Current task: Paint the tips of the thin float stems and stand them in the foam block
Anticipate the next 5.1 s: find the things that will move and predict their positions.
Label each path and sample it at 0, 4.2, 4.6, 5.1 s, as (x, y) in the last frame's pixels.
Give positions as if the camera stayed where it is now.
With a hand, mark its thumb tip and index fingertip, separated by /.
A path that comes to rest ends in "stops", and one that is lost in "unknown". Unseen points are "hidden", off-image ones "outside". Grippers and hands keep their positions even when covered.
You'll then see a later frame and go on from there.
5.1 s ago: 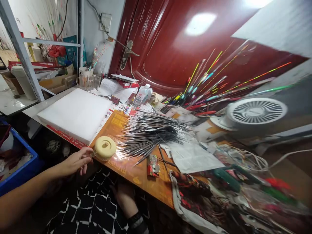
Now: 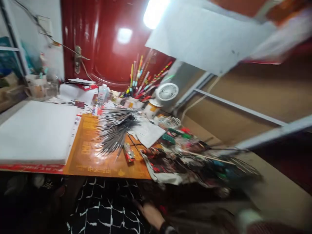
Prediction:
thin dark paintbrush: hidden (265, 183) (268, 187) (286, 200)

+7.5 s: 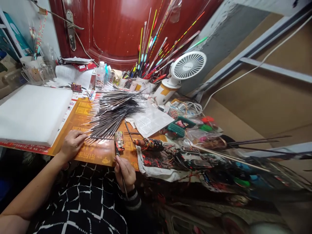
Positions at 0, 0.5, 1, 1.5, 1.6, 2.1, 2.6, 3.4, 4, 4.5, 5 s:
thin dark paintbrush: (122, 175) (118, 172) (118, 171) (119, 171) (119, 171) (102, 175) (93, 172) (93, 172) (94, 174) (95, 176) (96, 176)
thin black float stem with white tip: (103, 138) (103, 138) (103, 139) (102, 139) (102, 139) (105, 140) (108, 140) (108, 141) (108, 141) (52, 94) (62, 96)
left hand: (84, 138)/(88, 136) (84, 138)/(88, 137) (84, 138)/(88, 137) (84, 138)/(88, 137) (84, 138)/(88, 137) (85, 139)/(88, 138) (86, 141)/(89, 140) (86, 140)/(89, 140) (84, 140)/(88, 140) (28, 71)/(35, 72) (51, 75)/(55, 78)
right hand: (118, 164)/(118, 158) (116, 163)/(115, 157) (115, 161)/(115, 156) (116, 161)/(116, 155) (116, 161)/(117, 155) (100, 166)/(99, 161) (93, 163)/(89, 157) (92, 163)/(89, 157) (92, 165)/(89, 160) (92, 168)/(88, 164) (92, 168)/(88, 163)

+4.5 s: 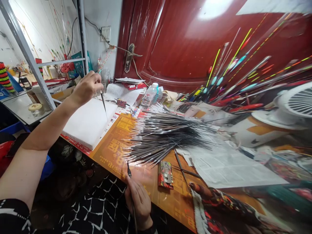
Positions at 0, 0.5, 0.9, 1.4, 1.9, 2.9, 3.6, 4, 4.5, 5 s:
thin dark paintbrush: (132, 197) (133, 197) (148, 200) (150, 190) (153, 189) (159, 197) (147, 185) (134, 195) (141, 199) (143, 194)
thin black float stem with white tip: (103, 102) (110, 105) (108, 105) (108, 105) (108, 105) (109, 104) (115, 114) (132, 148) (147, 148) (153, 144)
white foam block: (89, 122) (89, 122) (89, 122) (82, 116) (84, 115) (80, 120) (80, 120) (80, 120) (81, 123) (56, 94)
left hand: (100, 85)/(103, 86) (114, 89)/(116, 91) (91, 132)/(95, 121) (92, 143)/(95, 130) (93, 142)/(94, 129) (104, 118)/(105, 118) (119, 143)/(118, 144) (121, 175)/(123, 170) (69, 146)/(76, 136) (43, 126)/(34, 119)
right hand: (128, 186)/(128, 180) (128, 186)/(128, 179) (139, 190)/(139, 182) (149, 189)/(145, 183) (152, 194)/(150, 186) (154, 192)/(148, 184) (137, 175)/(135, 165) (122, 180)/(122, 177) (128, 182)/(129, 179) (130, 182)/(132, 179)

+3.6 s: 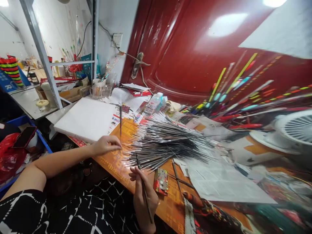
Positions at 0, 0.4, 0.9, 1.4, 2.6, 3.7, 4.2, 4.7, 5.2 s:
thin dark paintbrush: (144, 188) (132, 196) (138, 200) (139, 196) (127, 193) (140, 200) (140, 200) (142, 201) (145, 200)
thin black float stem with white tip: (120, 119) (136, 153) (150, 152) (155, 150) (111, 153) (125, 114) (124, 111) (122, 99) (122, 99)
white foam block: (86, 120) (86, 120) (86, 123) (68, 94) (94, 129) (94, 129) (94, 129) (94, 129) (91, 120)
left hand: (122, 147)/(120, 148) (121, 176)/(123, 172) (72, 143)/(79, 134) (53, 123)/(45, 115) (101, 129)/(102, 129) (132, 94)/(130, 97) (133, 92)/(131, 94) (127, 118)/(127, 109) (102, 150)/(109, 143)
right hand: (136, 178)/(135, 169) (122, 181)/(121, 178) (127, 183)/(128, 181) (129, 184)/(130, 181) (122, 181)/(119, 178) (136, 188)/(135, 181) (136, 188)/(136, 181) (137, 189)/(136, 181) (140, 190)/(140, 181)

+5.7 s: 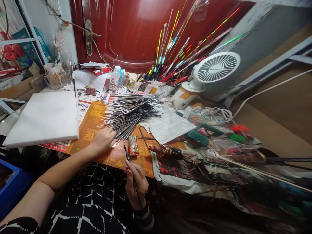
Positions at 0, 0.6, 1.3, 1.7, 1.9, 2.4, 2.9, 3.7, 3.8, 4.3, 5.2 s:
thin dark paintbrush: (134, 177) (152, 180) (141, 153) (142, 153) (143, 155) (133, 173) (131, 171) (125, 173) (117, 171) (108, 169) (108, 168)
thin black float stem with white tip: hidden (114, 135) (116, 139) (116, 139) (117, 139) (117, 140) (116, 141) (117, 141) stops
left hand: (116, 139)/(114, 138) (95, 133)/(98, 134) (99, 137)/(102, 137) (98, 135)/(102, 136) (100, 136)/(103, 137) (101, 138)/(104, 138) (101, 138)/(103, 138) (102, 138)/(104, 139) (102, 139)/(104, 139) stops
right hand: (129, 170)/(126, 161) (146, 174)/(146, 166) (138, 153)/(143, 143) (138, 153)/(145, 143) (141, 156)/(146, 146) (130, 167)/(131, 160) (129, 166)/(130, 158) (122, 167)/(122, 160) (115, 167)/(115, 160) (107, 165)/(105, 157) (107, 165)/(105, 156)

